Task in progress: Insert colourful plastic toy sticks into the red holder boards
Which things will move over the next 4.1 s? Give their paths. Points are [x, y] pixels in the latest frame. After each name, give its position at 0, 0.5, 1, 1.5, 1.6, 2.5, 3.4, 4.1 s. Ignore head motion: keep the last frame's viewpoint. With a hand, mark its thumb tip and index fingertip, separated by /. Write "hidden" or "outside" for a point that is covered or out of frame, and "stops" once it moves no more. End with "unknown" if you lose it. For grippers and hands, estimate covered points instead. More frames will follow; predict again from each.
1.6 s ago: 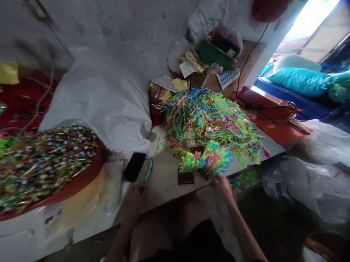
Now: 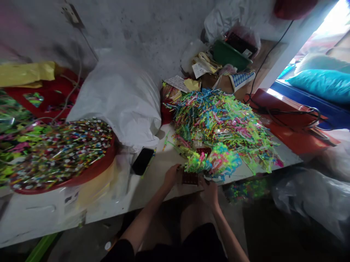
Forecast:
light green plastic stick: hidden hidden [153, 163] [156, 178] [171, 188] [205, 182] hidden hidden
green plastic stick: hidden hidden hidden hidden hidden hidden [158, 203] [202, 184]
left hand: [180, 169]/[181, 165] [172, 158]/[173, 154] [154, 164]/[155, 162] [150, 179]/[153, 174] [161, 186]/[166, 182] [144, 181]/[144, 177] [159, 185]/[160, 181] [185, 197]/[190, 183]

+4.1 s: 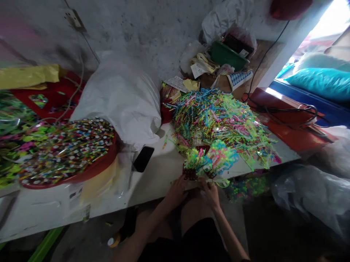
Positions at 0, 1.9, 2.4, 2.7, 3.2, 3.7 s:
red holder board: [190, 173] [190, 173] [191, 178] [192, 181] [192, 170] [193, 168]
bunch of colourful plastic sticks: hidden [181, 129] [173, 135] [169, 141] [166, 148] hidden
left hand: [185, 192]/[189, 179] [190, 140]/[192, 138] [178, 152]/[182, 149] [172, 158]/[176, 154] [169, 162]/[172, 159] unknown

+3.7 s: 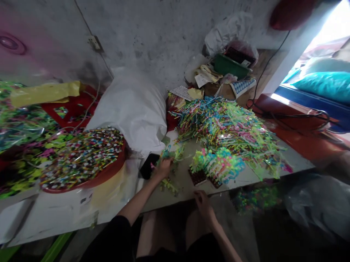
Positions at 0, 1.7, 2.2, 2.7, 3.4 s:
right hand: [196, 195]/[193, 194] [205, 176]/[203, 179] [203, 171]/[205, 173] [196, 176]/[196, 183] [168, 174]/[168, 175]

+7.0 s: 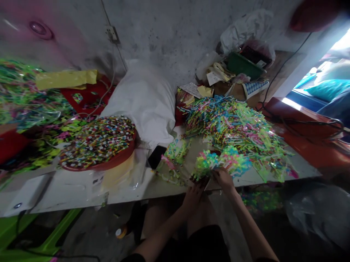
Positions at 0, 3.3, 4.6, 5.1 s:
right hand: [213, 171]/[213, 177] [204, 182]/[202, 181] [214, 179]/[212, 182] [213, 179]/[211, 182]

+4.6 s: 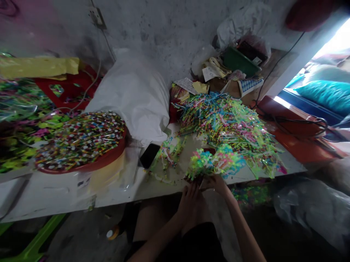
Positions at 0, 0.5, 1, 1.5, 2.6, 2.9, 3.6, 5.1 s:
yellow-green plastic stick: [163, 180] [163, 180] [163, 180] [163, 180] [176, 186] [199, 189] [207, 180] hidden
left hand: [198, 201]/[200, 187] [198, 200]/[199, 187] [198, 199]/[199, 187] [198, 199]/[199, 187] [169, 187]/[174, 183] [196, 194]/[198, 190] [173, 189]/[174, 182] [165, 175]/[164, 180]

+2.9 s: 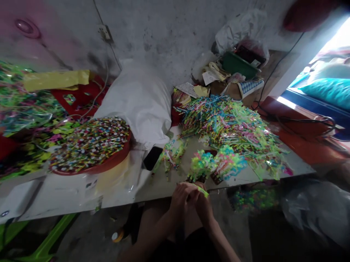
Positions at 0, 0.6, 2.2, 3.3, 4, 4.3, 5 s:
yellow-green plastic stick: [200, 190] [209, 181] hidden hidden hidden hidden hidden
lime plastic stick: [166, 166] [166, 166] [163, 169] [217, 182] [209, 177] hidden hidden
left hand: [196, 193]/[198, 190] [175, 191]/[176, 183] [167, 177]/[166, 182] [154, 183]/[152, 177] [153, 180]/[152, 179] [153, 180]/[152, 178] [158, 185]/[156, 181]
right hand: [193, 192]/[189, 188] [203, 181]/[200, 181] [197, 185]/[197, 193] [208, 181]/[205, 185] [204, 178]/[204, 179] unknown

